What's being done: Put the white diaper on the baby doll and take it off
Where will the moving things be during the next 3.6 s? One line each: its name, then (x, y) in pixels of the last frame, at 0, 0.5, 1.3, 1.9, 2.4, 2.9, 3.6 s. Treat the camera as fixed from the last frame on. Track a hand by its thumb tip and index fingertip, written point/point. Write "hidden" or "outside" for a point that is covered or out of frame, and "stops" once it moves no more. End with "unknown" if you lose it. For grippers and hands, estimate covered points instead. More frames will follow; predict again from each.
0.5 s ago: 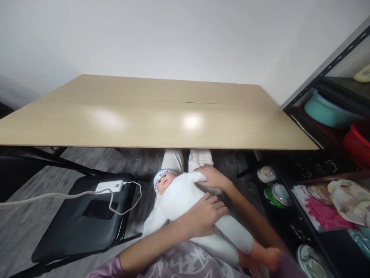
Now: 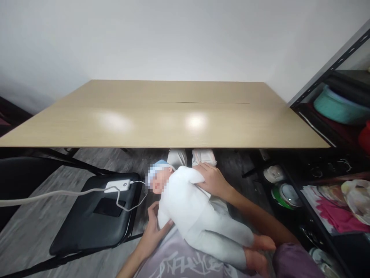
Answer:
baby doll in white outfit: (195, 213) (207, 180) (198, 136) (195, 108) (193, 96) stops
left hand: (170, 217)/(159, 203) (179, 174)/(178, 156) (174, 135)/(168, 131) (177, 109)/(172, 109) (176, 98)/(171, 95) (172, 100)/(169, 95) (164, 97)/(164, 101)
right hand: (193, 180)/(191, 173) (226, 156)/(227, 152) (222, 134)/(225, 131) (214, 110)/(216, 108) (211, 100)/(213, 96) (214, 99)/(216, 93) (222, 101)/(222, 101)

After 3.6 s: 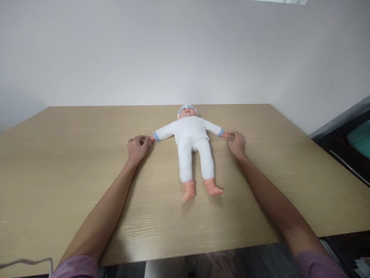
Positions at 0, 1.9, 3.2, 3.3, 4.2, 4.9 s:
baby doll in white outfit: (193, 137) (193, 137) (193, 137) (193, 137) (193, 137) (192, 129)
white diaper: (223, 264) outside outside outside (207, 237) (207, 225)
left hand: (148, 137)/(149, 140) outside outside/(212, 261) outside/(209, 260) (192, 186)/(216, 184) (214, 151)/(213, 136)
right hand: (230, 136)/(228, 135) outside (217, 258)/(214, 238) (200, 251)/(196, 222) (193, 237)/(191, 208) (187, 198)/(184, 178)

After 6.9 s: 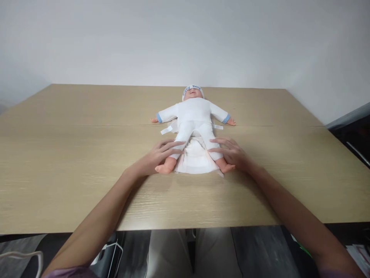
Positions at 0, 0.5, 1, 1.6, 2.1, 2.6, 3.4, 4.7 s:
baby doll in white outfit: (194, 121) (195, 122) (197, 142) stops
white diaper: (195, 154) (195, 154) (195, 154) (197, 150) (196, 121) (195, 143) (197, 147) (194, 151)
left hand: (172, 165)/(184, 155) (172, 165)/(184, 156) (171, 161)/(183, 158) (185, 162)/(185, 158) (185, 105)/(187, 108) (181, 123)/(183, 130) (183, 131)/(187, 127) (215, 145)/(212, 128)
right hand: (223, 150)/(211, 152) (223, 150)/(210, 151) (217, 163)/(211, 153) (214, 159)/(204, 152) (207, 103)/(206, 112) (208, 124)/(205, 131) (215, 147)/(208, 136) (210, 131)/(214, 137)

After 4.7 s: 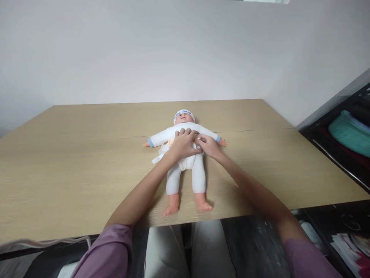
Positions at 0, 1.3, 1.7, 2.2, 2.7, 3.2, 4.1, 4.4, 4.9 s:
left hand: (201, 150)/(198, 136) (162, 155)/(157, 161) (176, 140)/(173, 147) (175, 141)/(172, 143) (181, 172)/(182, 173) (186, 166)/(177, 170) (182, 162)/(172, 157) (183, 165)/(176, 161) (180, 160)/(177, 163)
right hand: (196, 138)/(200, 143) (170, 148)/(176, 146) (170, 150)/(176, 147) (181, 141)/(179, 140) (184, 171)/(186, 169) (192, 168)/(192, 168) (194, 162)/(200, 158) (195, 163)/(197, 164) (192, 163)/(196, 166)

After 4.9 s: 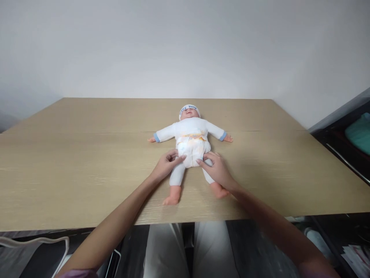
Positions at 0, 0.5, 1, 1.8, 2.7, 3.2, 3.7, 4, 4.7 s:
baby doll in white outfit: (191, 143) (191, 143) (191, 143) (191, 143) (191, 143) (191, 143) (191, 141) (206, 154) outside
white diaper: (192, 150) (192, 150) (192, 150) (192, 149) (193, 150) (194, 150) (194, 150) (214, 162) outside
left hand: (186, 157)/(183, 160) (189, 159)/(188, 160) (189, 156)/(188, 159) (189, 159)/(188, 158) (187, 159)/(185, 160) (172, 142)/(166, 131) (175, 133)/(169, 128) (180, 150)/(171, 145) outside
right hand: (198, 160)/(202, 164) (198, 160)/(202, 164) (196, 160)/(198, 162) (195, 162)/(196, 161) (201, 164)/(201, 160) (213, 143)/(213, 132) (210, 133)/(212, 128) (214, 139)/(214, 135) outside/(212, 268)

